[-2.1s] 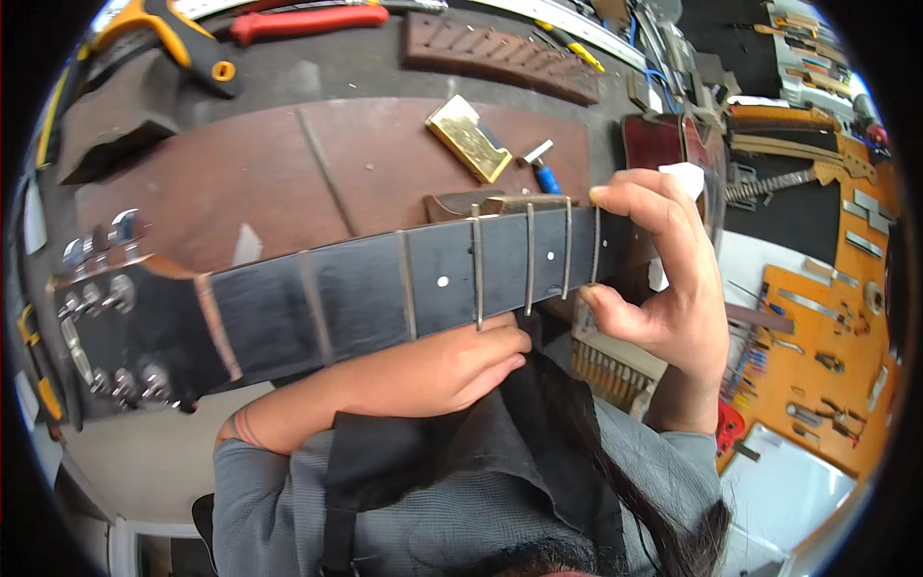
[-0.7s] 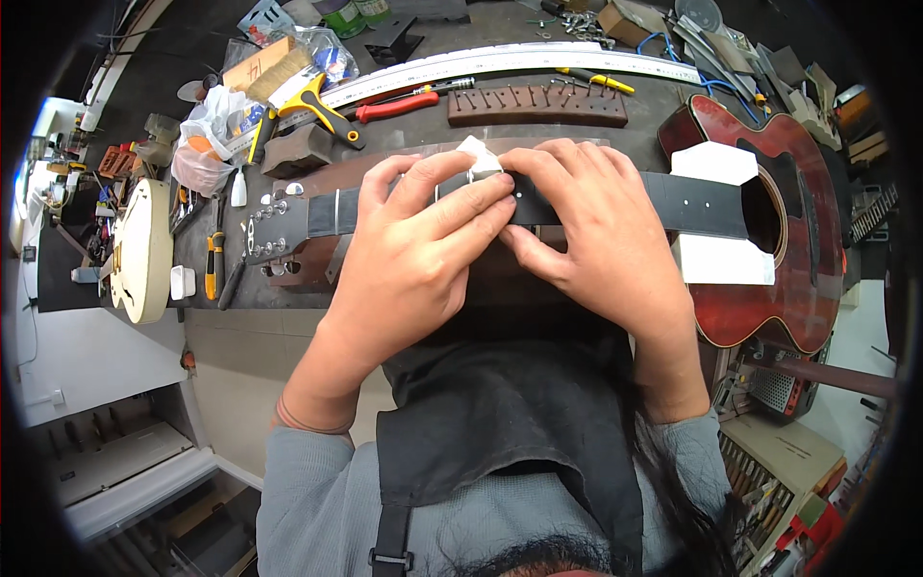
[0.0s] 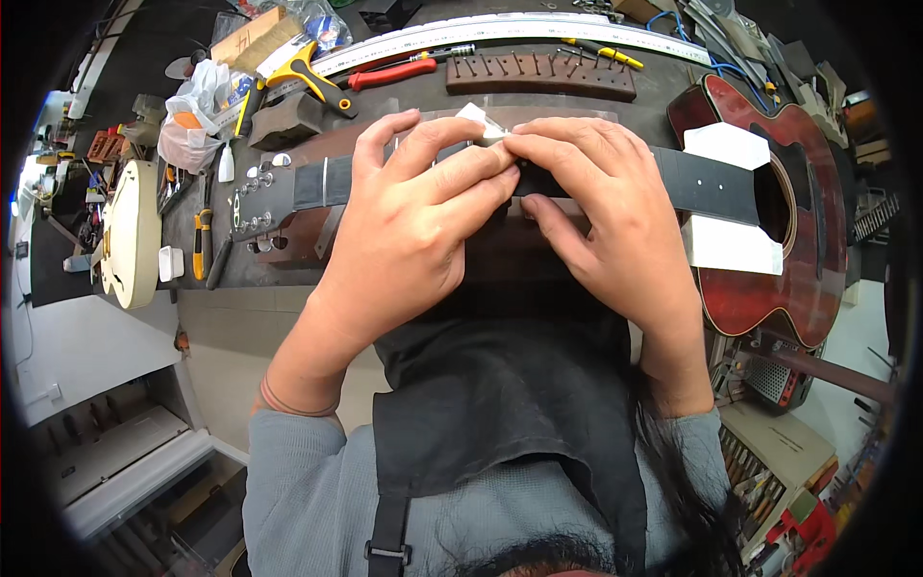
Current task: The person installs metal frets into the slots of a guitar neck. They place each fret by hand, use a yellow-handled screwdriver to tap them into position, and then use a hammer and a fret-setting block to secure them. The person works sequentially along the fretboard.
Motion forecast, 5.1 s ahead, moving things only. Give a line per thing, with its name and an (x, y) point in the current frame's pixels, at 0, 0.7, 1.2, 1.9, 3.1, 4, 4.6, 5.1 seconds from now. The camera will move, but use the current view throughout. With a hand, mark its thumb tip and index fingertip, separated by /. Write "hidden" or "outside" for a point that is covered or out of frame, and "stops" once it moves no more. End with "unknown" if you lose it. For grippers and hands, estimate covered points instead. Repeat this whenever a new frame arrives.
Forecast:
steel and brass fret-setting block: hidden (524, 199) (522, 211) (540, 252) (557, 167) (565, 160) (573, 161) (641, 140)
left hand: (463, 199)/(507, 177) (428, 185)/(483, 159) (468, 314)/(490, 310) (510, 275)/(525, 268) (531, 321)/(550, 316) (459, 237)/(455, 194) (495, 225)/(487, 194) (440, 217)/(436, 163)
right hand: (545, 198)/(525, 144) (545, 253)/(544, 217) (530, 242)/(530, 193) (550, 274)/(545, 234) (549, 223)/(551, 123) (546, 215)/(572, 114) (551, 217)/(580, 113) (615, 189)/(656, 89)

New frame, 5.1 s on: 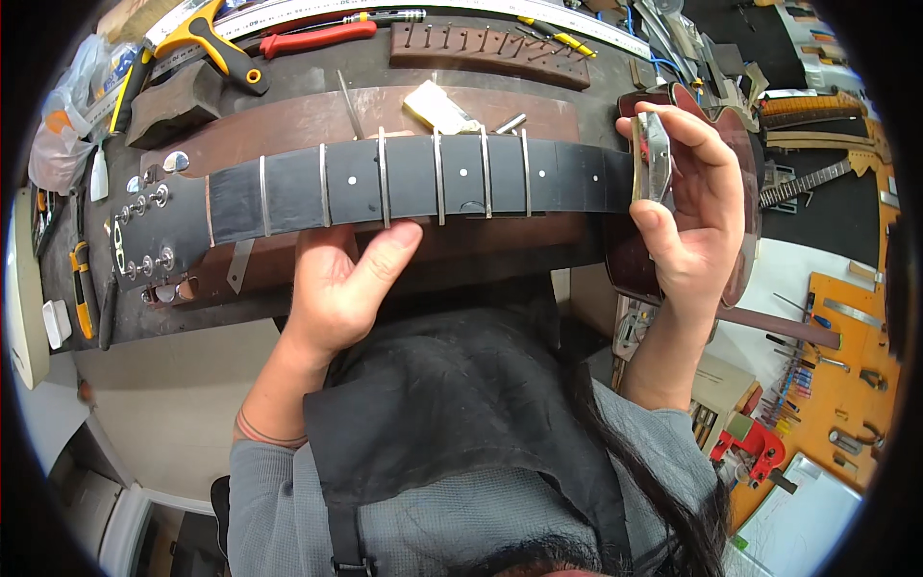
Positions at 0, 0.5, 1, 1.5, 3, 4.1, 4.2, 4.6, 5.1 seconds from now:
steel fretting hammer with brass tip: (108, 303) (108, 303) (108, 303) (108, 303) (108, 303) (108, 303) (108, 303) (111, 271) (31, 281)
steel and brass fret-setting block: (652, 159) (606, 168) (558, 176) (555, 177) (555, 174) hidden hidden (527, 166) (529, 176)
left hand: (407, 228)/(395, 157) (398, 227)/(406, 192) (398, 234)/(413, 200) (397, 231)/(409, 195) (410, 296)/(423, 280) (537, 242)/(533, 212) (517, 248)/(521, 210) (97, 279)/(91, 259) (38, 316)/(44, 309)
right hand: (623, 205)/(670, 111) (576, 226)/(616, 119) (532, 237)/(566, 129) (530, 238)/(562, 133) (532, 232)/(557, 144) (542, 206)/(549, 129) (536, 207)/(545, 128) (523, 210)/(538, 130) (513, 215)/(542, 144)

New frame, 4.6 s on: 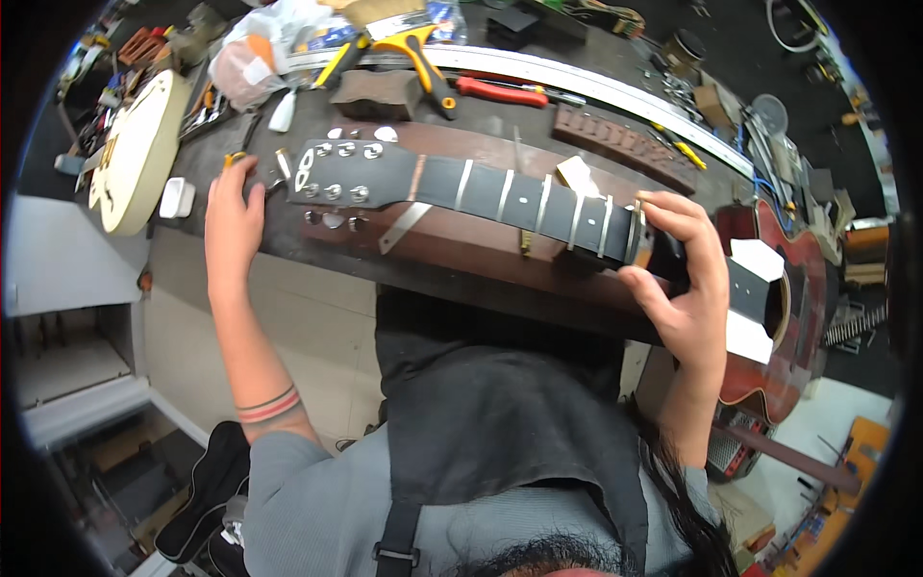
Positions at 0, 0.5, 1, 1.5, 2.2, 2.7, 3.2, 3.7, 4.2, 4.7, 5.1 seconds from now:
steel fretting hammer with brass tip: (271, 183) (190, 141) (683, 234) (665, 234) (662, 231) (677, 181) (649, 225) (661, 231) (685, 185) (672, 229) (676, 224)
steel and brass fret-setting block: (637, 237) (637, 242) (623, 260) (626, 260) (624, 258) (626, 263) (619, 264) (623, 263) (629, 243) (623, 254) (627, 254)
left hand: (253, 183)/(254, 165) (180, 171)/(187, 172) (594, 219)/(646, 210) (582, 213)/(638, 205) (585, 215)/(630, 213) (607, 209)/(670, 198) (582, 231)/(614, 222) (587, 233)/(619, 223) (627, 190)/(674, 181) (586, 199)/(651, 201) (590, 209)/(646, 208)

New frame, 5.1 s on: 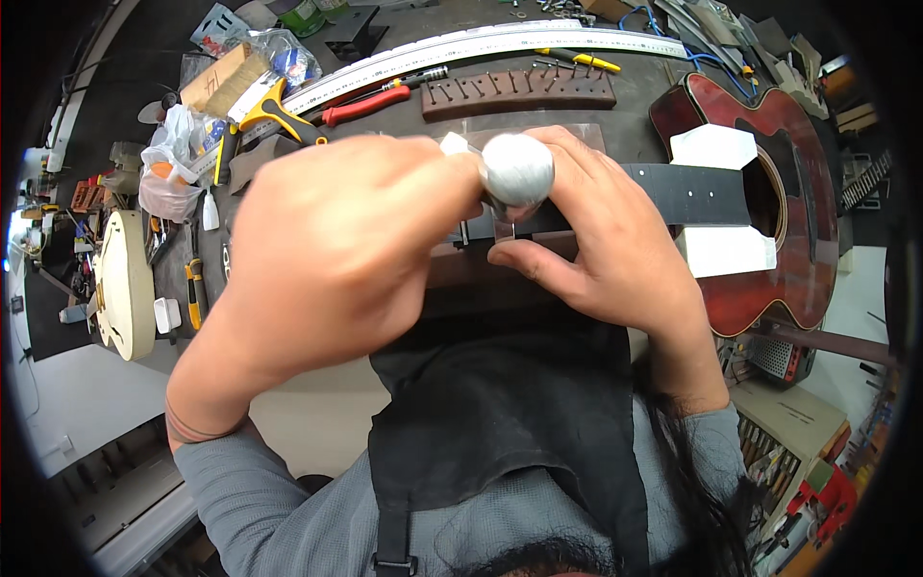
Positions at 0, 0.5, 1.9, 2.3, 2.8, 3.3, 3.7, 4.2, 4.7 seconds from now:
steel fretting hammer with brass tip: (509, 173) (427, 113) (473, 196) (254, 248) (281, 240) (382, 391) (407, 370) (449, 371) (456, 373)
steel and brass fret-setting block: (503, 224) (495, 212) (506, 230) (499, 210) (501, 206) (605, 173) (583, 370) (569, 365) (584, 355)
left hand: (393, 217)/(455, 179) (374, 193)/(417, 151) (402, 235)/(443, 196) (348, 284)/(364, 203) (280, 277)/(297, 217) (407, 413)/(405, 400) (445, 385)/(454, 378) (482, 367)/(498, 354) (488, 374)/(501, 357)
right hand: (506, 254)/(507, 159) (504, 253)/(501, 158) (507, 254)/(501, 160) (501, 255)/(496, 161) (502, 249)/(499, 161) (624, 236)/(588, 97) (686, 363)/(571, 293) (615, 335)/(546, 312) (612, 331)/(563, 302)

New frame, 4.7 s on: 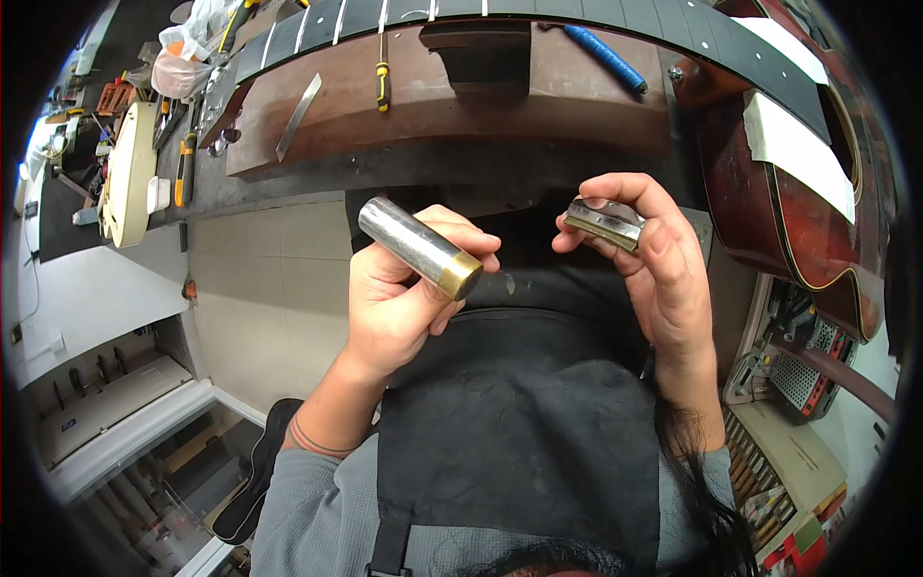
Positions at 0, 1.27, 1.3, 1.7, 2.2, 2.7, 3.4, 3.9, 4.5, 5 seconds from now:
steel fretting hammer with brass tip: (418, 250) hidden hidden hidden hidden (424, 242) (427, 225) (428, 224) (425, 228) (430, 232)
steel and brass fret-setting block: (607, 224) hidden hidden hidden hidden hidden (569, 84) stops
left hand: (461, 260)/(487, 244) (419, 258)/(419, 239) (420, 260)/(420, 239) (410, 270)/(414, 245) (416, 270)/(419, 245) (412, 240)/(409, 211) (416, 234)/(409, 205) (418, 234)/(410, 202) stops
right hand: (653, 222)/(586, 187) (595, 155)/(615, 97) (596, 158)/(615, 101) (591, 192)/(622, 122) (609, 184)/(635, 130) (599, 142)/(609, 89) (598, 518)/(534, 526) (559, 462)/(443, 487) (542, 200)/(586, 198) (559, 169)/(588, 168)

